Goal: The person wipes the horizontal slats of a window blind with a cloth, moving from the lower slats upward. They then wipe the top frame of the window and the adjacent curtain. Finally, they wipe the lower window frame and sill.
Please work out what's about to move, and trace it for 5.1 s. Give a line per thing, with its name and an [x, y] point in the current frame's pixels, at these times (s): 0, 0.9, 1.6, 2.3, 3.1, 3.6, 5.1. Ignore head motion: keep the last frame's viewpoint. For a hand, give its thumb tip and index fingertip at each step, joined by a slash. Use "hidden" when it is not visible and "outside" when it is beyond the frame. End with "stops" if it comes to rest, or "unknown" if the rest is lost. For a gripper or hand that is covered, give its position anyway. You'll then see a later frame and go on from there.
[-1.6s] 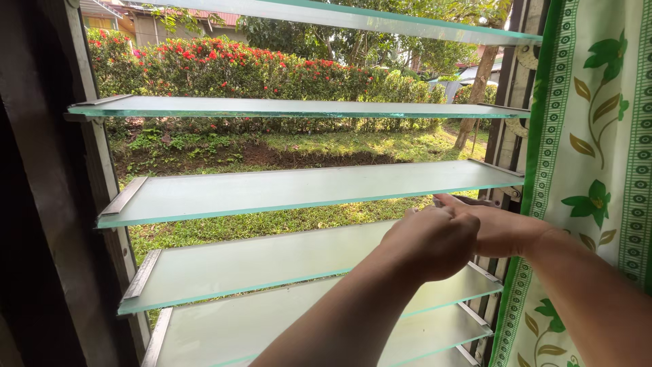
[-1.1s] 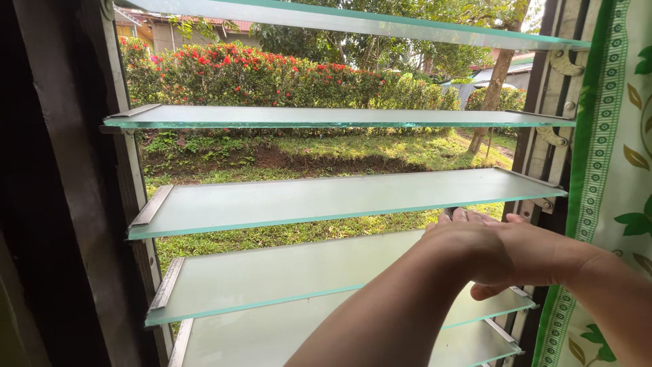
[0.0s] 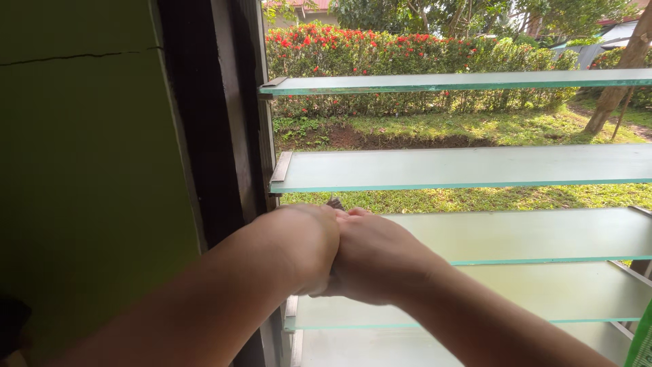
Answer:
grey cleaning cloth: [335, 206] [417, 204] [584, 206] outside [645, 194] [422, 207] outside
left hand: [300, 288]/[308, 252] [453, 285]/[444, 201] outside/[640, 199] outside [611, 180]/[604, 172] [395, 198]/[390, 192] outside
right hand: [315, 292]/[307, 253] [444, 279]/[411, 228] [632, 255]/[608, 223] outside outside/[642, 139] [471, 154]/[389, 167] outside

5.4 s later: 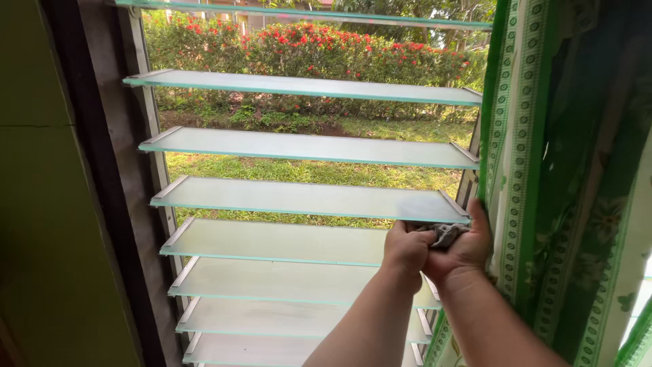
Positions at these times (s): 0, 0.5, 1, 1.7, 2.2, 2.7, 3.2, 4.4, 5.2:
grey cleaning cloth: [438, 228] [425, 231] [354, 218] [207, 211] [303, 207] [409, 211] [447, 261] [382, 186] [321, 184]
left hand: [433, 232]/[423, 215] [406, 222]/[408, 217] [325, 197]/[344, 191] [173, 216]/[192, 203] [243, 212]/[282, 188] [345, 204]/[388, 180] [409, 245]/[425, 228] [339, 242]/[348, 182] [280, 239]/[288, 182]
right hand: [476, 197]/[443, 189] [448, 236]/[434, 220] [411, 227]/[381, 207] [253, 199]/[208, 191] [347, 201]/[315, 193] [451, 209]/[426, 195] [484, 250]/[472, 243] [337, 252]/[332, 184] [280, 245]/[288, 180]

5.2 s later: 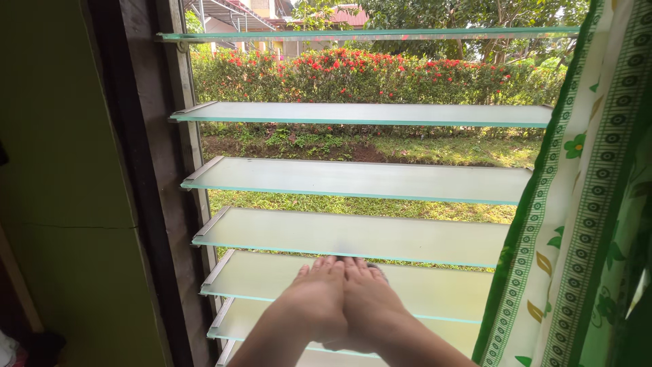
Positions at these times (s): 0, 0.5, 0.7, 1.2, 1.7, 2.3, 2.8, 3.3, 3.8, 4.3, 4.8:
grey cleaning cloth: [369, 267] [503, 277] [490, 277] [457, 277] [295, 261] [246, 263] [353, 266] [493, 274] [486, 296] [531, 293] [465, 247]
left hand: [328, 332]/[334, 262] [478, 352]/[465, 264] [502, 344]/[491, 258] [424, 351]/[414, 257] [267, 292]/[257, 243] [242, 296]/[237, 260] [366, 308]/[348, 260] [476, 317]/[458, 259] [491, 326]/[485, 303] [466, 266]/[470, 259] [412, 221]/[450, 213]
right hand: [328, 339]/[334, 260] [472, 358]/[461, 266] [484, 352]/[470, 266] [420, 361]/[417, 267] [262, 341]/[259, 252] [249, 307]/[240, 264] [357, 343]/[351, 268] [470, 320]/[466, 266] [510, 320]/[503, 319] [569, 280]/[529, 264] [526, 236]/[474, 217]

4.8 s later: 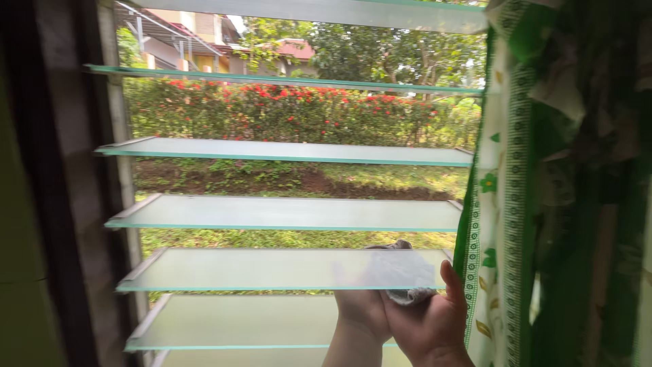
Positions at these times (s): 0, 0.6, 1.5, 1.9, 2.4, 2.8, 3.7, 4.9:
grey cleaning cloth: [400, 273] [222, 275] [243, 280] [364, 274] [434, 284] [461, 322] hidden [172, 244]
left hand: [354, 251]/[387, 242] [151, 283]/[204, 251] [157, 283]/[234, 244] [294, 271]/[348, 246] [365, 269]/[414, 247] [412, 321]/[417, 290] [459, 255]/[425, 262] [164, 252]/[170, 247]
right hand: [447, 261]/[407, 245] [253, 260]/[223, 249] [296, 259]/[245, 251] [427, 268]/[365, 247] [461, 281]/[446, 253] [480, 313]/[472, 287] [385, 312]/[405, 254] [142, 292]/[131, 268]

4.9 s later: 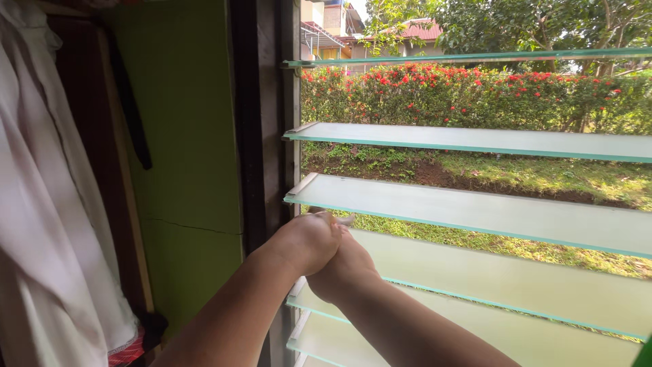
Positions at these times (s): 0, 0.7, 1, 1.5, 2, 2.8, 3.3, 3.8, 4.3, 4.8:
grey cleaning cloth: [334, 218] [453, 289] [568, 303] outside [539, 284] [325, 231] [394, 251] [561, 302] outside outside
left hand: [330, 224]/[331, 220] [487, 246]/[441, 236] [585, 265]/[520, 246] outside [558, 299]/[530, 274] [322, 257]/[315, 236] [396, 280]/[381, 241] [565, 326]/[527, 253] outside [632, 281]/[592, 259]
right hand: [309, 256]/[301, 234] [451, 341]/[439, 273] [544, 353]/[536, 257] outside outside/[555, 295] [321, 328]/[327, 242] [400, 327]/[398, 241] [556, 362]/[547, 263] outside outside

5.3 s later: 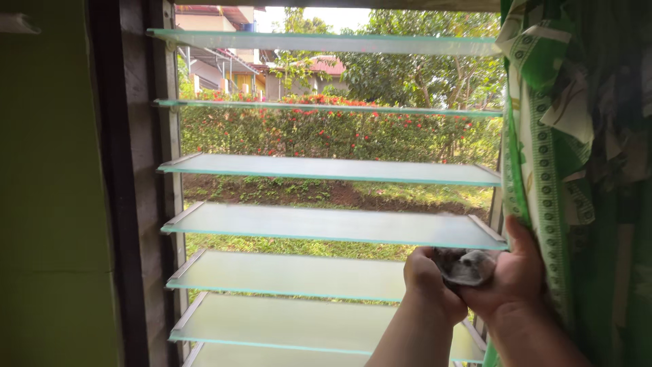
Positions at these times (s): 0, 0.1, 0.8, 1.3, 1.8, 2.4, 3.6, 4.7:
grey cleaning cloth: [464, 263] [458, 257] [285, 246] [196, 250] [236, 250] [409, 246] [482, 197] [313, 231]
left hand: [428, 241]/[455, 228] [431, 233]/[456, 225] [242, 222]/[281, 209] [164, 239]/[184, 225] [181, 250]/[219, 221] [360, 232]/[396, 209] [476, 213]/[484, 196] [354, 179]/[347, 200]
right hand: [516, 213]/[458, 218] [515, 213]/[461, 208] [320, 217]/[279, 219] [206, 235]/[187, 239] [288, 214]/[231, 225] [487, 227]/[410, 219] [451, 244]/[454, 212] [308, 259]/[319, 231]

